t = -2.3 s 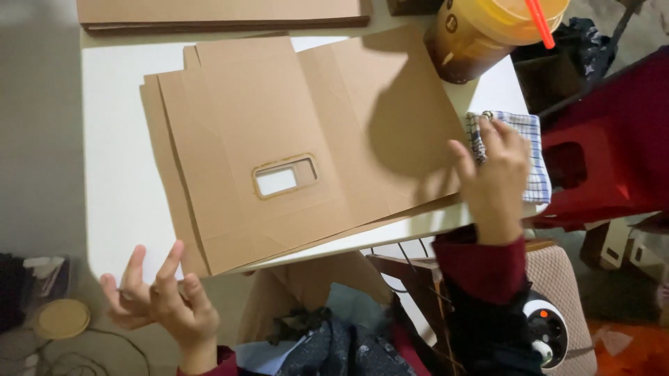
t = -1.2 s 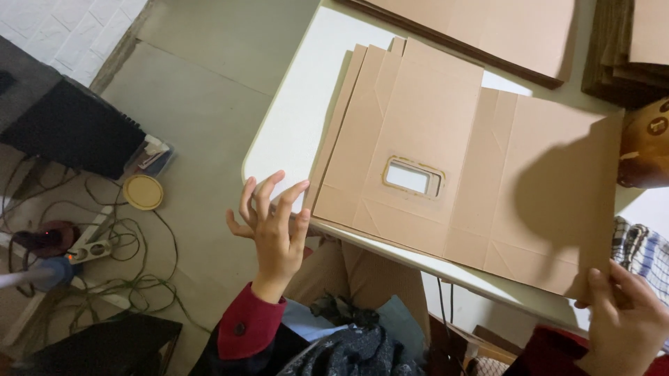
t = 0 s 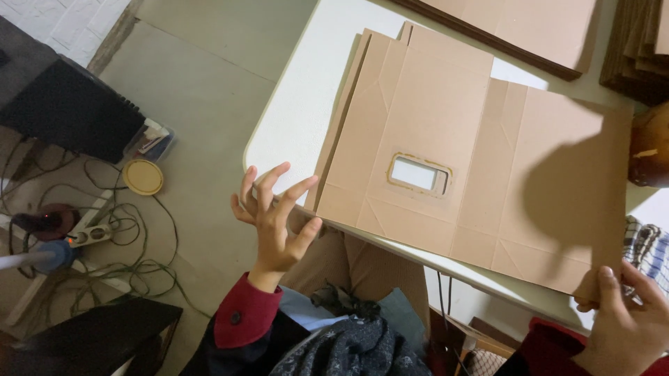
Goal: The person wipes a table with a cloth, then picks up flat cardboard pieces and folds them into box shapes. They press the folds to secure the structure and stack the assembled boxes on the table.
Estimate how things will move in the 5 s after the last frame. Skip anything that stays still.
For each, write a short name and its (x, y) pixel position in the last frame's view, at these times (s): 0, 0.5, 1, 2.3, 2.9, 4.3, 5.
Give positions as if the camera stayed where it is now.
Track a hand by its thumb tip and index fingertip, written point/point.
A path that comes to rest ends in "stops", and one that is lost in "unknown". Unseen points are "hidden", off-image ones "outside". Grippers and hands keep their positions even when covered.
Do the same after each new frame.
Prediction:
flat brown cardboard box blanks with window: (474, 165) (474, 165) (474, 164) (467, 160) (466, 159) (505, 170) (480, 169)
right hand: (605, 265)/(625, 258) (603, 264)/(615, 257) (605, 266)/(617, 257) (601, 272)/(619, 260) (601, 272)/(612, 261) (363, 204)/(394, 130) (340, 147)/(363, 94)

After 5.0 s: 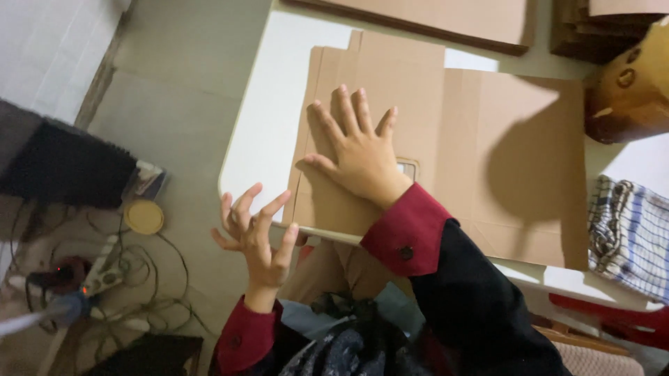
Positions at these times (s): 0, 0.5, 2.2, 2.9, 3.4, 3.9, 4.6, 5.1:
left hand: (295, 224)/(290, 196) (287, 224)/(287, 198) (287, 221)/(291, 197) (285, 223)/(281, 189) (289, 222)/(273, 188) (322, 211)/(330, 192) (342, 211)/(338, 191) (333, 213)/(326, 192)
right hand: (302, 160)/(316, 106) (305, 166)/(316, 109) (297, 242)/(301, 161) unknown

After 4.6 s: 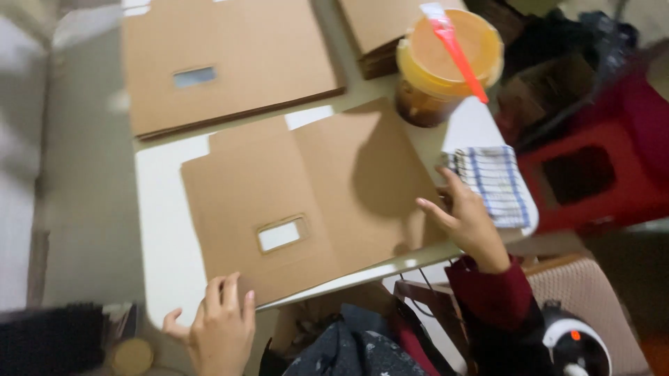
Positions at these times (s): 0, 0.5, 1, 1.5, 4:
orange-red plastic glue brush: (455, 51) (455, 51) (455, 51) (455, 51) (547, 21)
left hand: (246, 290)/(236, 276) (240, 296)/(224, 283) (223, 291)/(216, 274) (233, 290)/(224, 273) (231, 294)/(217, 278)
right hand: (419, 202)/(437, 166) (415, 212)/(420, 211) (411, 221)/(413, 219) (471, 137)/(494, 101) outside/(595, 5)

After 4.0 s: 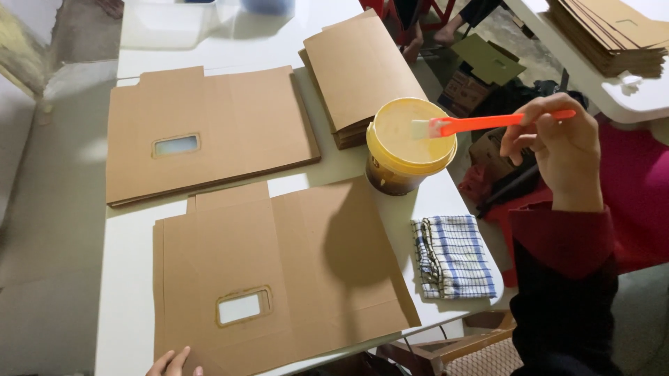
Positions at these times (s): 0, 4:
orange-red plastic glue brush: (491, 121) (449, 103)
right hand: (542, 116)/(525, 119) (472, 107)/(471, 101)

